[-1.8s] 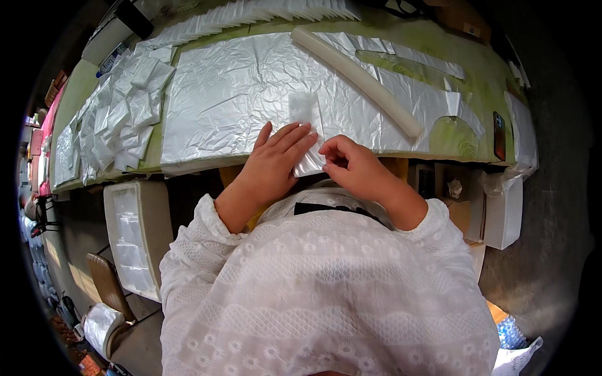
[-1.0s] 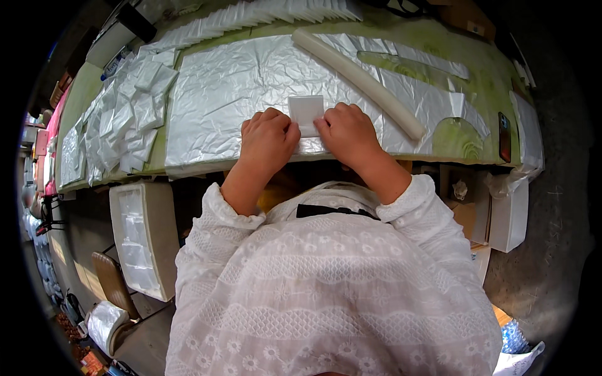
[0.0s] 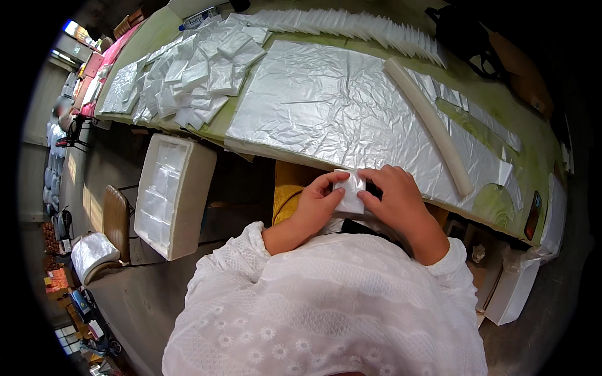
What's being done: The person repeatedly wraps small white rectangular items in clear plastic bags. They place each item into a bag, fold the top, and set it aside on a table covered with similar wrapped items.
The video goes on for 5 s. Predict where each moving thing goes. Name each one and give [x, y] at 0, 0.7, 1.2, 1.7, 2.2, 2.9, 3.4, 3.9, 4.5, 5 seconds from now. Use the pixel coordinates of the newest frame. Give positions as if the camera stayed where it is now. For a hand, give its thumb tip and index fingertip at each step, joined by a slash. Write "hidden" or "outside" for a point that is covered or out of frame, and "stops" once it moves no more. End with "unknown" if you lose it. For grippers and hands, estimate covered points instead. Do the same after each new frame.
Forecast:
small folded white plastic packet: [349, 191] [225, 112] [221, 111] stops
long off-white tube: [433, 124] [433, 124] [433, 128] [432, 148] [440, 157] [440, 157] [440, 157] [427, 157] [430, 118] [373, 128]
thin white plastic apron: [362, 118] [362, 118] [362, 118] [362, 118] [362, 118] [436, 146] [369, 127] [372, 106] [362, 110] [329, 104]
left hand: [341, 191]/[344, 173] [230, 110]/[235, 100] [216, 111]/[221, 101] [314, 120]/[320, 104] [461, 196]/[472, 182] [465, 173]/[461, 170] [385, 91]/[374, 73] [397, 144]/[405, 120] [416, 157]/[426, 137] [354, 150]/[367, 130]
right hand: [365, 193]/[365, 173] [376, 192]/[374, 179] [443, 183]/[449, 164] [419, 190]/[431, 171] [435, 216]/[434, 205] [472, 183]/[484, 167] [484, 176]/[500, 168] [429, 204]/[436, 191] [388, 211]/[389, 199] [381, 140]/[387, 114]

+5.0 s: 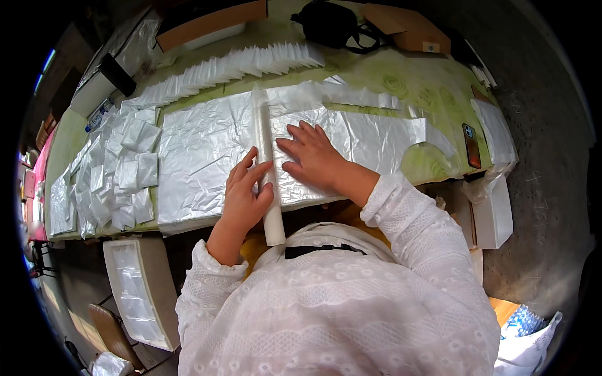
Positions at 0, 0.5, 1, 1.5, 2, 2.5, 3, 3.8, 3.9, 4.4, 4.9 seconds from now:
long off-white tube: [267, 165] [265, 160] [265, 164] [248, 144] [184, 168] [157, 160] [240, 161] [331, 197] [340, 196] [300, 157] [307, 164]
thin white plastic apron: [230, 155] [233, 157] [230, 157] [232, 143] [184, 150] [160, 152] [232, 136] [231, 133] [236, 142] [250, 159] [268, 170]
left hand: [267, 187]/[270, 164] [265, 192]/[267, 170] [266, 186]/[268, 165] [271, 178]/[273, 162] [192, 196]/[191, 171] [177, 175]/[149, 157] [224, 139]/[240, 137] [234, 119]/[223, 106] [246, 140]/[242, 128] [259, 183]/[256, 169] [264, 209]/[263, 194]
right hand: [288, 165]/[284, 139] [399, 91]/[411, 81] [316, 126]/[322, 102] [259, 206]/[247, 196] [305, 224]/[297, 222] [317, 224]/[309, 221] [297, 228]/[288, 197] [394, 246]/[378, 229] [401, 247]/[386, 228] [342, 189]/[335, 162] [359, 193]/[350, 169]

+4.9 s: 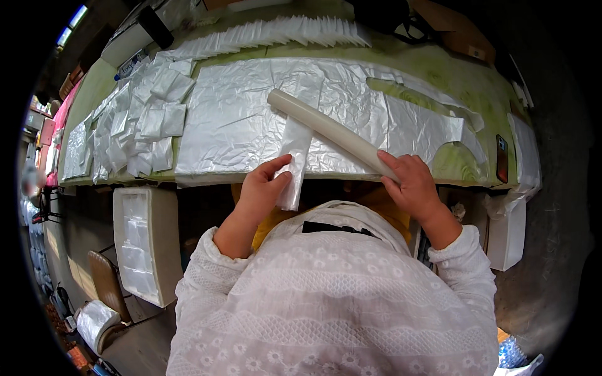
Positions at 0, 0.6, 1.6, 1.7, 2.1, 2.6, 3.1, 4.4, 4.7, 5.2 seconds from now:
long off-white tube: [342, 136] [376, 108] stops
thin white plastic apron: [298, 139] [307, 152] [315, 146] [315, 151] [318, 120] [314, 120] [316, 118] [325, 132] [331, 133] [315, 177]
left hand: [289, 175]/[290, 160] [306, 205]/[312, 190] [297, 170]/[309, 152] [305, 172]/[309, 153] [312, 147]/[305, 142] [308, 151]/[294, 111] [329, 172]/[320, 128] [315, 146]/[311, 132] [329, 159]/[327, 130] [305, 183]/[305, 177]
right hand: [388, 178]/[384, 150] [321, 146]/[311, 129] [323, 170]/[318, 164] [325, 162]/[321, 157] [324, 130]/[329, 133] [322, 131]/[328, 134] [327, 157]/[330, 144] [338, 136]/[344, 141] [341, 136]/[343, 124] [330, 174]/[319, 155]

